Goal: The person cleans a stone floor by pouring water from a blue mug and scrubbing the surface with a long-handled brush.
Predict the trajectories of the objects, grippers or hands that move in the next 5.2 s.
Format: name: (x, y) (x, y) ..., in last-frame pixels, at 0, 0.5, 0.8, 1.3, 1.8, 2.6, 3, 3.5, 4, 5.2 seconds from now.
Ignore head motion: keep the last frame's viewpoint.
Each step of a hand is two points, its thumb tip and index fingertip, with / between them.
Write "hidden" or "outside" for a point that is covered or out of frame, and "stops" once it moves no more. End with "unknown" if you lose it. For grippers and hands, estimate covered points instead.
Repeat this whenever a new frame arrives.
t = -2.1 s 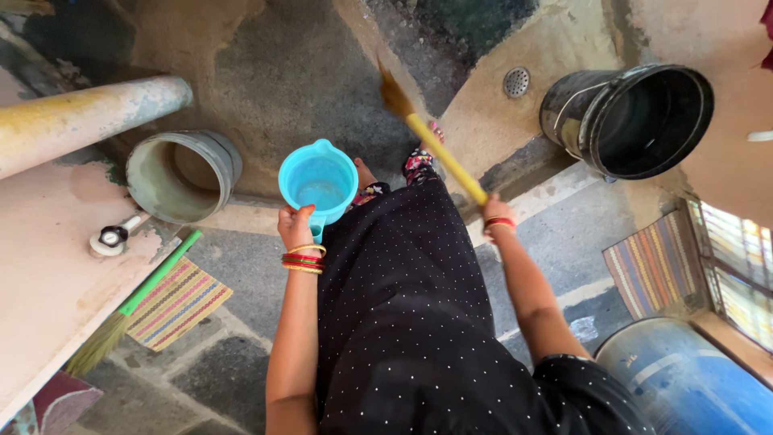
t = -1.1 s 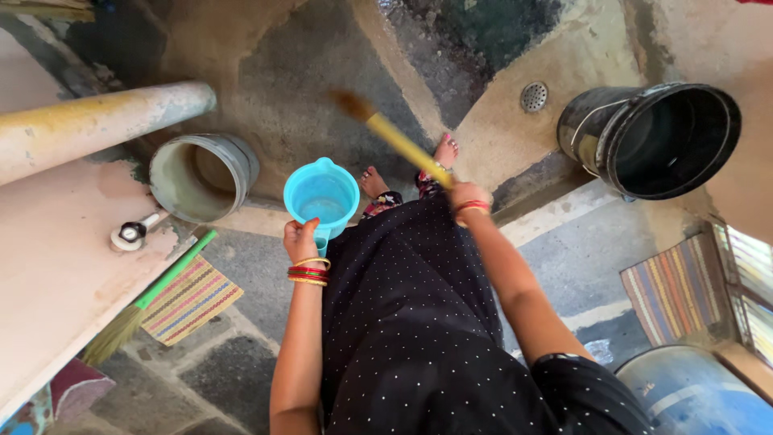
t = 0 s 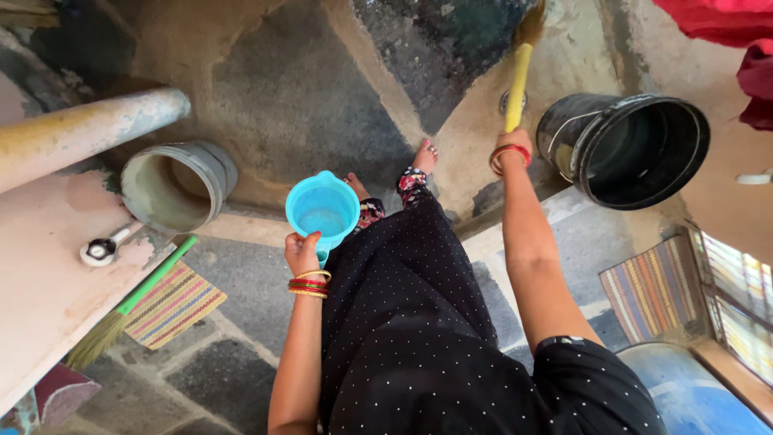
blue plastic mug: (322, 211) (337, 198) (344, 200) (353, 190) (341, 197) (329, 196) (332, 197) (337, 199) (336, 205) (324, 190)
yellow-handled brush: (521, 73) (439, 44) (559, 18) (432, 58) (506, 124) (476, 167) (456, 178) (484, 241) (480, 148) (471, 225)
left hand: (316, 232)/(307, 235) (330, 221)/(321, 224) (338, 218)/(329, 221) (346, 212)/(335, 215) (332, 215)/(324, 215) (316, 214)/(306, 214) (319, 214)/(310, 213) (322, 216)/(312, 216) (321, 222)/(311, 220) (307, 205)/(301, 201)
right hand: (501, 130)/(509, 132) (488, 107)/(492, 96) (543, 67)/(549, 69) (456, 134)/(464, 117) (483, 184)/(492, 191) (469, 224)/(476, 221) (467, 241)/(477, 231) (463, 256)/(458, 260) (470, 206)/(479, 205) (450, 270)/(453, 274)

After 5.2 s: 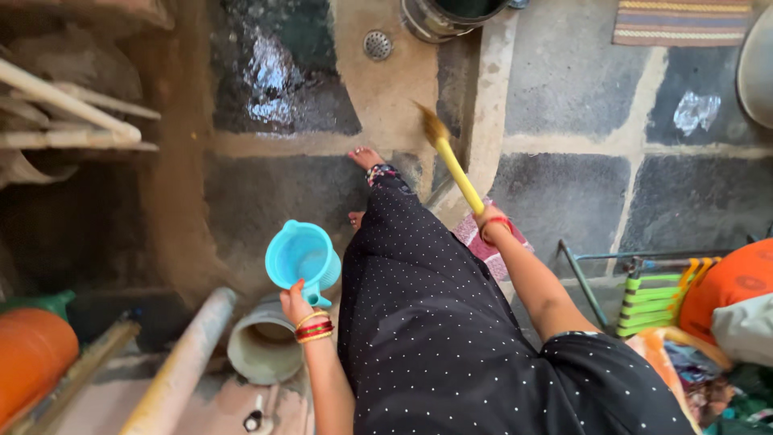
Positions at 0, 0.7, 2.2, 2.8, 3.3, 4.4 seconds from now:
blue plastic mug: (302, 260) (295, 271) (287, 270) (289, 272) (295, 258) (312, 255)
yellow-handled brush: (451, 161) (368, 177) (359, 164) (454, 153) (363, 165) (417, 132)
left hand: (299, 281)/(296, 281) (289, 291)/(286, 292) (284, 292)/(282, 291) (287, 294)/(284, 293) (294, 279)/(290, 278) (316, 276)/(314, 281)
right hand: (469, 210)/(477, 209) (410, 223)/(418, 217) (411, 203)/(416, 191) (471, 200)/(480, 199) (434, 202)/(436, 194) (443, 176)/(449, 177)

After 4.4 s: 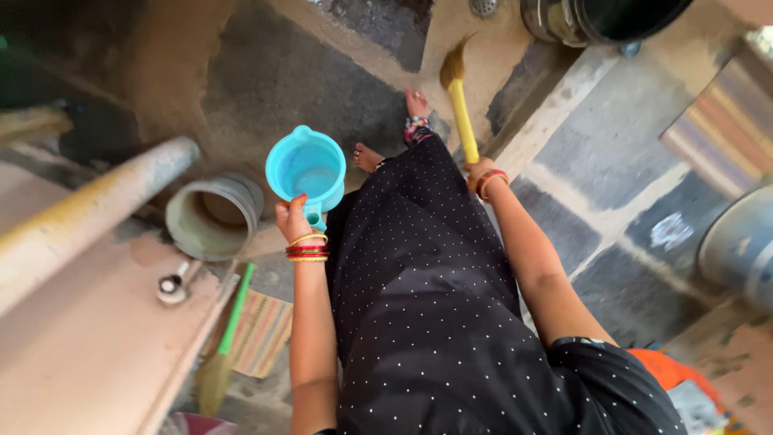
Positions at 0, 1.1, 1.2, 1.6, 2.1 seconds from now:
blue plastic mug: (306, 172) (351, 217) (349, 217) (343, 208) (346, 205)
yellow-handled brush: (460, 105) (437, 59) (419, 78) (473, 55) (455, 107)
left hand: (300, 194)/(295, 198) (355, 237)/(349, 234) (353, 237)/(348, 233) (349, 232)/(346, 230) (350, 228)/(347, 222)
right hand: (461, 160)/(465, 164) (497, 103)/(503, 89) (498, 109)/(496, 93) (542, 86)/(553, 78) (537, 121)/(537, 106)

